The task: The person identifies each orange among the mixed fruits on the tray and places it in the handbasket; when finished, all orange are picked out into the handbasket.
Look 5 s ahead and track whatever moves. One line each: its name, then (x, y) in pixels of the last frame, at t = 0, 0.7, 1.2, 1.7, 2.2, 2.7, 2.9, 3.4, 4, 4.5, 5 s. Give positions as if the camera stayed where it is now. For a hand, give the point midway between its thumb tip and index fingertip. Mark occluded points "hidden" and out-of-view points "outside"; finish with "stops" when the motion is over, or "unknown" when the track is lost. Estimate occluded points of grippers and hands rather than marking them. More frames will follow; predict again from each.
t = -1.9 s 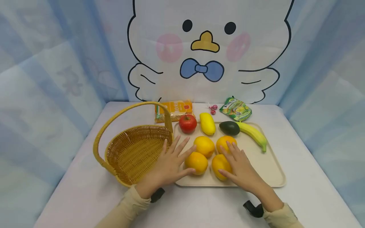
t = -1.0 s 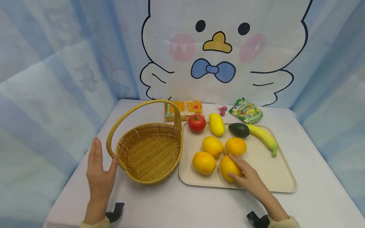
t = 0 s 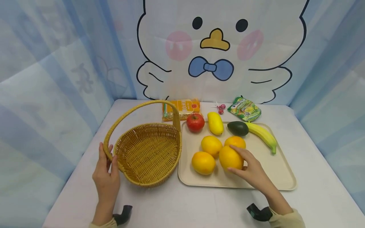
orange: (231, 159) (210, 145) (196, 139) (175, 139) (157, 144) (149, 150) (148, 152) (145, 161) (147, 172) stops
right hand: (228, 157) (208, 143) (194, 138) (174, 137) (155, 143) (147, 148) (145, 150) (143, 160) (145, 171) (146, 170) (147, 167)

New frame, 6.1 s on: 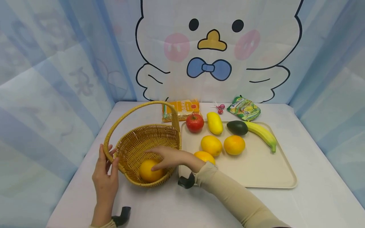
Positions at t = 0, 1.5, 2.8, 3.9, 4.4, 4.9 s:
right hand: (150, 160) (183, 144) (206, 148) (201, 158) (199, 163) (199, 163)

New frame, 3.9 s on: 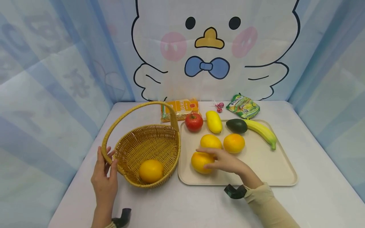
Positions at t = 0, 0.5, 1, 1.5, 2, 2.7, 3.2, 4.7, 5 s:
orange: (202, 162) (202, 165) (202, 166) (202, 166) (202, 167) (202, 166) (205, 149) (193, 144) (187, 143)
right hand: (200, 158) (198, 163) (198, 163) (199, 163) (199, 164) (199, 162) (201, 146) (189, 142) (185, 141)

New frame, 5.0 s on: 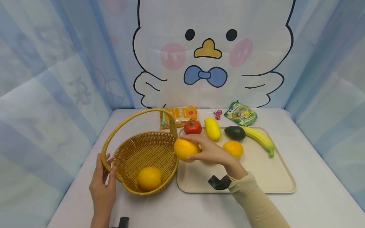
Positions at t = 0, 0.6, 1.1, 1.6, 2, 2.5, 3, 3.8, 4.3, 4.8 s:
orange: (186, 149) (178, 150) (172, 149) (170, 148) (169, 149) (167, 151) (163, 155) (161, 159) (163, 161) (164, 160)
right hand: (184, 147) (175, 149) (169, 147) (167, 147) (166, 147) (164, 149) (161, 152) (158, 158) (161, 158) (160, 154)

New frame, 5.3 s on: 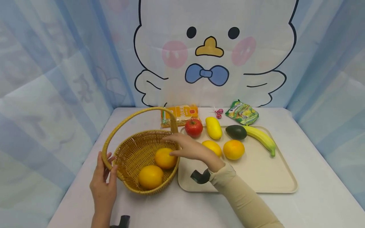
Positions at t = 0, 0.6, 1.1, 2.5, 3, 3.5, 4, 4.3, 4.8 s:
yellowish orange: (212, 149) (212, 149) (212, 149) (212, 149) (209, 150) (210, 150) (210, 140) (209, 139) (205, 137)
right hand: (167, 146) (178, 142) (199, 137) (205, 145) (206, 148) (206, 148) (206, 138) (206, 137) (202, 136)

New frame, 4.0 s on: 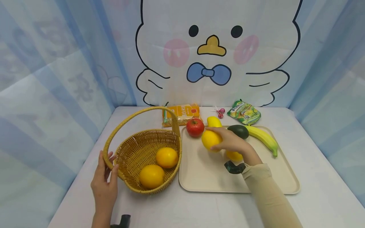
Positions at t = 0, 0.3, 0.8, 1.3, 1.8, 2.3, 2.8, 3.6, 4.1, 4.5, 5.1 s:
yellowish orange: (212, 140) (211, 139) (207, 137) (201, 136) (193, 137) (189, 138) (182, 138) (169, 138) (160, 139) (151, 143) (141, 151)
right hand: (208, 138) (207, 137) (203, 136) (198, 136) (190, 136) (186, 136) (179, 137) (167, 137) (157, 138) (150, 142) (140, 149)

